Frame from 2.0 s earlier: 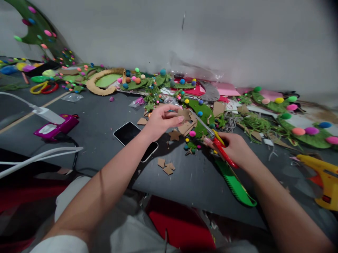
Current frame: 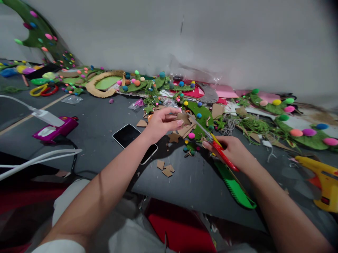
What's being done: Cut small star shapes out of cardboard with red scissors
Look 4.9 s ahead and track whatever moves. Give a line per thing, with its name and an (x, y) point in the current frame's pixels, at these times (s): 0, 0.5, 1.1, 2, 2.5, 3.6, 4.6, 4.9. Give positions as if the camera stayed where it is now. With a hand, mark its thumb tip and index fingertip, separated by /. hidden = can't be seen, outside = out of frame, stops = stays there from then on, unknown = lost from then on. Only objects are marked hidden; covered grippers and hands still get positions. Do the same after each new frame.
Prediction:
red and yellow scissors: (213, 141) (214, 141) (217, 136) (213, 141) (213, 142) (231, 123) (233, 124) (230, 123)
small cardboard star: (184, 117) (184, 118) (182, 117) (182, 115) (181, 115) (198, 134) (192, 126) (198, 134)
left hand: (184, 123)/(180, 115) (185, 123)/(180, 116) (185, 122)/(182, 112) (184, 119)/(181, 111) (183, 120)/(181, 111) (199, 136)/(197, 129) (193, 127)/(195, 118) (199, 133)/(201, 125)
right hand: (202, 146)/(212, 152) (202, 146)/(212, 152) (206, 141)/(224, 150) (203, 147)/(219, 153) (203, 146)/(222, 155) (204, 135)/(216, 142) (212, 134)/(222, 136) (204, 137)/(219, 140)

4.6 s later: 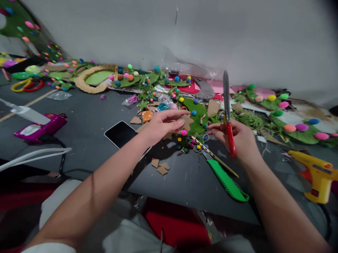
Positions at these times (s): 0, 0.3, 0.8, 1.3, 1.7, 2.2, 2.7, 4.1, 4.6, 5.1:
red and yellow scissors: (228, 119) (225, 118) (223, 120) (220, 122) (228, 118) (220, 125) (215, 131) (213, 135) (212, 135) (227, 116)
small cardboard star: (186, 122) (193, 130) (196, 133) (197, 134) (193, 129) (181, 114) (179, 110) (178, 112) (178, 112) (194, 127)
left hand: (188, 123)/(190, 114) (193, 129)/(196, 121) (196, 132)/(197, 125) (197, 133)/(198, 127) (193, 128)/(191, 124) (181, 115)/(177, 110) (178, 112)/(174, 107) (177, 113)/(174, 108) (177, 113)/(173, 108) (191, 128)/(187, 122)
right hand: (207, 130)/(218, 132) (199, 134)/(215, 136) (195, 139)/(211, 137) (194, 138)/(208, 137) (204, 131)/(215, 133) (206, 132)/(224, 139) (203, 140)/(222, 142) (205, 141)/(218, 146) (202, 143)/(218, 148) (202, 129)/(213, 136)

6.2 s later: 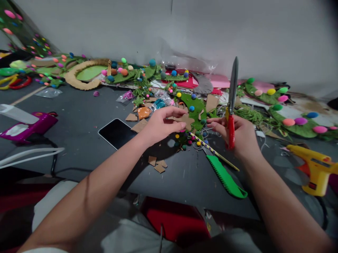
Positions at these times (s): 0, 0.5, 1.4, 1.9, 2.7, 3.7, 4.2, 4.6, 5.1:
red and yellow scissors: (231, 112) (210, 127) (206, 128) (205, 129) (206, 131) (213, 128) (213, 125) (214, 124) (214, 119)
small cardboard star: (187, 122) (183, 113) (180, 113) (179, 112) (179, 113) (178, 109) (181, 112) (181, 110) (184, 113)
left hand: (188, 127)/(187, 116) (185, 116)/(175, 111) (182, 115)/(176, 108) (181, 115)/(175, 108) (182, 116)/(175, 109) (182, 114)/(175, 104) (182, 117)/(179, 105) (178, 114)/(178, 106) (184, 123)/(181, 109)
right hand: (208, 123)/(219, 127) (199, 133)/(215, 139) (198, 137)/(214, 139) (199, 137)/(213, 140) (199, 138)/(216, 145) (199, 133)/(217, 139) (200, 132)/(216, 138) (201, 130)/(219, 137) (201, 122)/(213, 131)

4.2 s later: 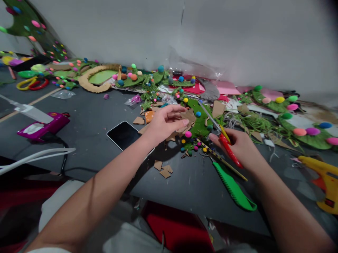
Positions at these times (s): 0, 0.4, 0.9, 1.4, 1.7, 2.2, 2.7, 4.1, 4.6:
red and yellow scissors: (220, 132) (221, 131) (222, 125) (226, 126) (230, 126) (217, 142) (207, 144) (199, 147) (199, 147)
small cardboard star: (189, 117) (189, 116) (192, 118) (193, 120) (198, 129) (171, 138) (164, 132) (165, 135) (165, 136)
left hand: (190, 123)/(187, 111) (185, 120)/(185, 111) (191, 129)/(189, 115) (193, 130)/(188, 121) (194, 132)/(198, 122) (171, 140)/(172, 130) (163, 133)/(162, 130) (164, 137)/(165, 132) (164, 137)/(165, 132)
right hand: (207, 138)/(224, 145) (208, 137)/(226, 144) (208, 129)/(221, 138) (211, 128)/(223, 135) (214, 130)/(218, 138) (204, 152)/(222, 151) (196, 156)/(211, 151) (191, 159)/(203, 154) (191, 160)/(207, 157)

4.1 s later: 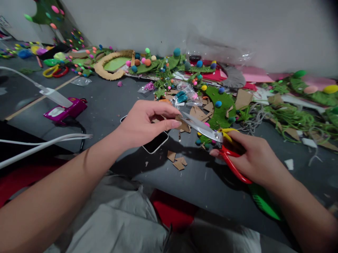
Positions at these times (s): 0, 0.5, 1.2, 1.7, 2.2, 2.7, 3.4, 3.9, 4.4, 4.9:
red and yellow scissors: (220, 140) (219, 140) (220, 140) (236, 133) (230, 139) (226, 143) (225, 143) (226, 144) (227, 143) (228, 143)
right hand: (210, 152)/(223, 148) (210, 153)/(228, 152) (210, 152)/(230, 154) (222, 145)/(240, 149) unknown

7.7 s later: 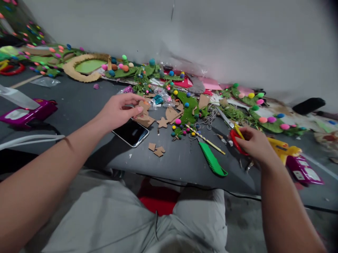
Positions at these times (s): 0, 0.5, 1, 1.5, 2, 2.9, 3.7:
red and yellow scissors: (233, 127) (237, 134) (235, 138) (226, 127) stops
small cardboard star: (145, 108) (149, 114) (161, 126) (177, 138) (174, 138) stops
small pale scrap: (222, 139) (222, 139) (222, 139) (219, 135) (219, 138) (183, 119) (175, 116)
left hand: (145, 109)/(146, 102) (149, 118)/(149, 111) (158, 127)/(160, 120) (177, 133)/(179, 128) (179, 123)/(179, 121) (188, 121)/(184, 116) (178, 118)/(177, 111)
right hand: (229, 135)/(231, 132) (239, 138)/(243, 133) (235, 138)/(233, 137) (220, 138)/(221, 139) (217, 134)/(217, 133) (180, 124)/(183, 125) (198, 118)/(203, 130)

